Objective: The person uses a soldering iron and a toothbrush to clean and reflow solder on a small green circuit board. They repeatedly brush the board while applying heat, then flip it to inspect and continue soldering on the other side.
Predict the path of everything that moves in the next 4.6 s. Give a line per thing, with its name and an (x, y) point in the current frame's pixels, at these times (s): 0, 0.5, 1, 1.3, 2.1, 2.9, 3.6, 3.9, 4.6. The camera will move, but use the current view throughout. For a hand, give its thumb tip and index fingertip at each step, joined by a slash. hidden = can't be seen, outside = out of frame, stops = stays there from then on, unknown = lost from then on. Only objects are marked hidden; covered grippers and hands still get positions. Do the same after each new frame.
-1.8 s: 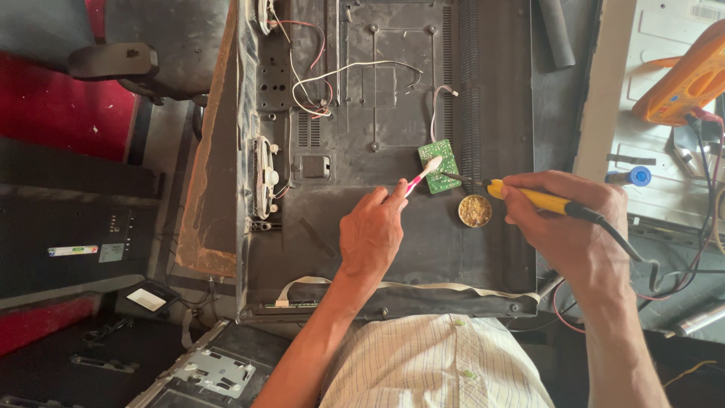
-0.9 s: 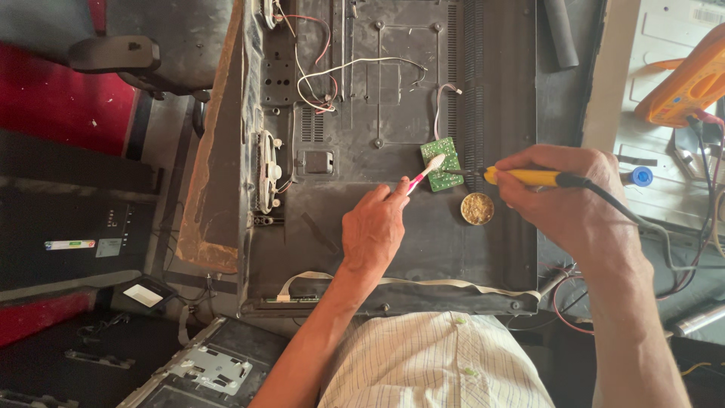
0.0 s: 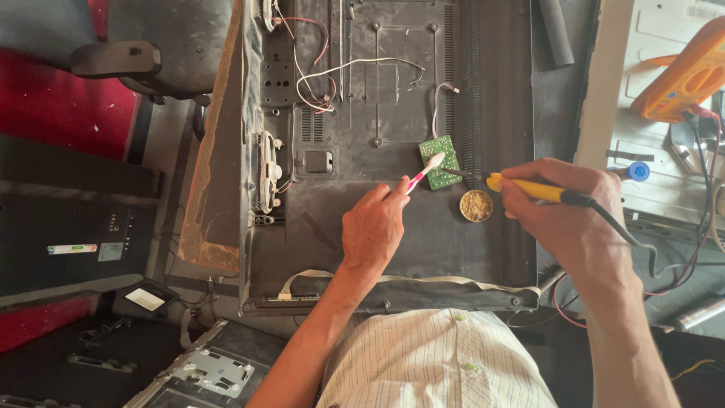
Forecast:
pink and white toothbrush: (413, 182) (411, 193) (422, 179) (420, 182) (418, 182) (423, 192) (415, 200) (426, 192) (409, 185)
yellow soldering iron: (514, 186) (526, 191) (525, 192) (525, 192) (522, 186) (524, 190) (529, 194) (530, 195) (520, 198)
left hand: (406, 199)/(407, 179) (398, 212)/(406, 190) (403, 202)/(413, 179) (400, 205)/(412, 177) (401, 203)/(410, 179) (405, 211)/(416, 189) (393, 217)/(407, 192) (403, 213)/(413, 190) (396, 205)/(400, 181)
right hand: (507, 188)/(507, 172) (520, 188)/(522, 176) (518, 187)/(517, 177) (519, 186)/(520, 175) (513, 184)/(513, 171) (515, 187)/(515, 172) (519, 189)/(518, 176) (518, 192)/(519, 178) (508, 192)/(509, 181)

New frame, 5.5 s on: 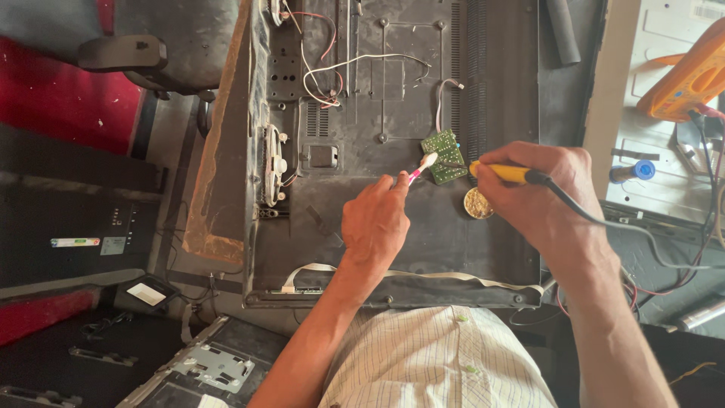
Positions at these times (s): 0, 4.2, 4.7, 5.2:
pink and white toothbrush: (411, 178) hidden (597, 196) (614, 173)
yellow soldering iron: (494, 171) outside hidden hidden
right hand: (481, 172)/(483, 158) outside unknown

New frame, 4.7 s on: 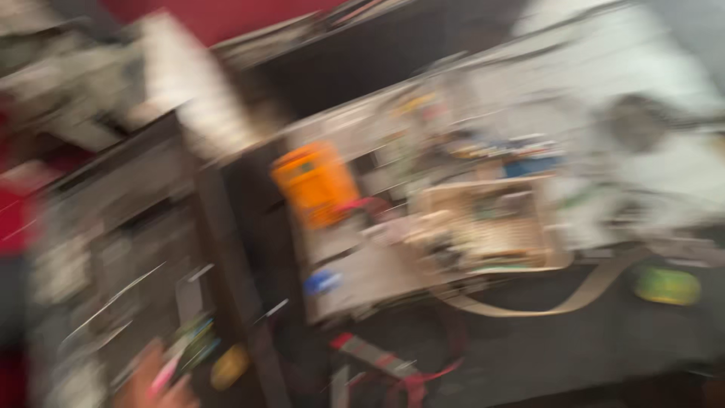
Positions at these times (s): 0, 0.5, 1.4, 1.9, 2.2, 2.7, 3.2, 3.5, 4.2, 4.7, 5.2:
small green circuit board: (199, 340) (172, 344) (25, 394) outside outside outside outside outside outside outside outside
pink and white toothbrush: (165, 374) outside stops
left hand: (183, 371)/(158, 335) (181, 359)/(138, 325) outside outside outside outside outside outside outside outside outside

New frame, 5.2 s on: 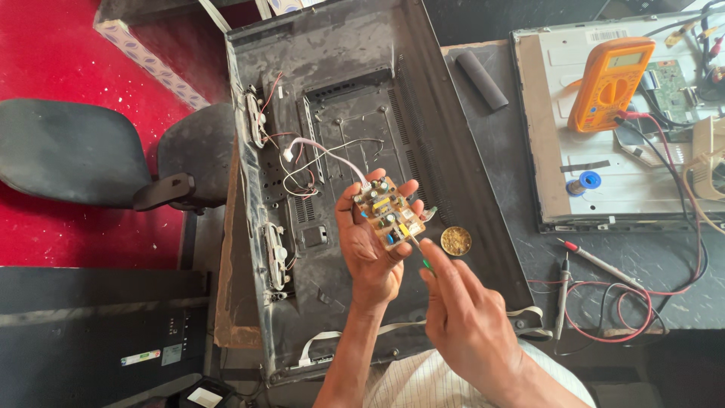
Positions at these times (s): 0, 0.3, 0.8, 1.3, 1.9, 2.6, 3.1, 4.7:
small green circuit board: (389, 213) (399, 218) (384, 209) (399, 214) (423, 214) (424, 227) (410, 229) (420, 234)
green-handled screwdriver: (426, 260) (425, 257) (460, 261) (442, 172) (410, 182) stops
left hand: (409, 247)/(361, 183) (415, 252)/(370, 187) (392, 241)/(358, 179) (413, 249)/(372, 185) (423, 252)/(373, 188) (412, 237)/(411, 226) (412, 235)/(409, 223) (409, 250)/(411, 232)
right hand: (429, 280)/(428, 242) (428, 279)/(426, 239) (462, 262)/(453, 236) (446, 189)/(430, 173) (430, 249)/(442, 171) (413, 270)/(438, 175) (507, 262)/(558, 176) unknown

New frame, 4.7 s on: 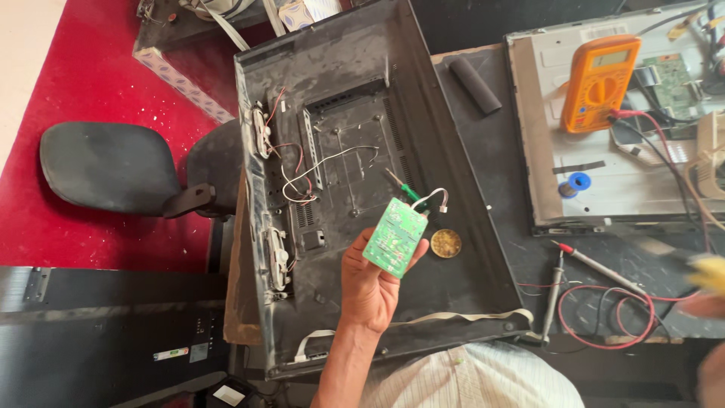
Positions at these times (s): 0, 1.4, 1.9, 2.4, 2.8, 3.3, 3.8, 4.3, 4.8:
small green circuit board: (395, 237) (381, 232) (386, 232) (383, 233) (385, 234) (389, 234) (402, 230) (380, 249) (377, 242)
yellow soldering iron: hidden (571, 286) (511, 299) (507, 293) (510, 291) (504, 287) (513, 274) (563, 271) (534, 262)
left hand: (383, 252)/(388, 234) (368, 238)/(375, 225) (372, 237)/(379, 227) (367, 240)/(374, 228) (375, 241)/(376, 232) (375, 241)/(380, 231) (371, 240)/(395, 222) (345, 222)/(381, 215) (342, 215)/(381, 209)

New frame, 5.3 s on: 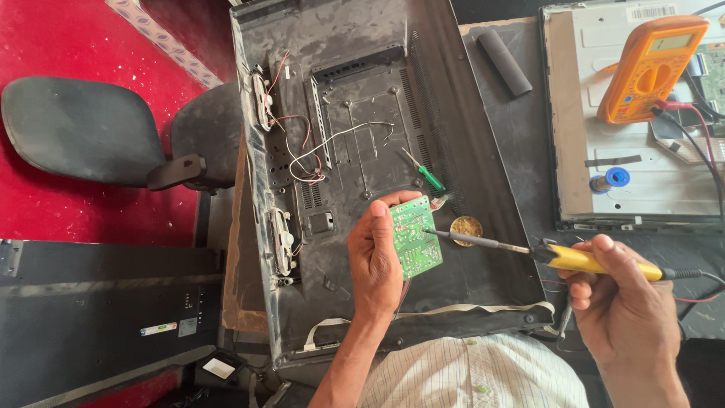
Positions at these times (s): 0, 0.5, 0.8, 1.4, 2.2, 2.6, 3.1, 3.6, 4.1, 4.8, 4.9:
right hand: (613, 245)/(587, 255) (593, 242)/(571, 248) (590, 246)/(569, 254) (605, 251)/(583, 261) (596, 254)/(580, 261) (609, 249)/(591, 258) (601, 252)/(587, 259) (609, 256)/(595, 263) (606, 256)/(591, 263) stops

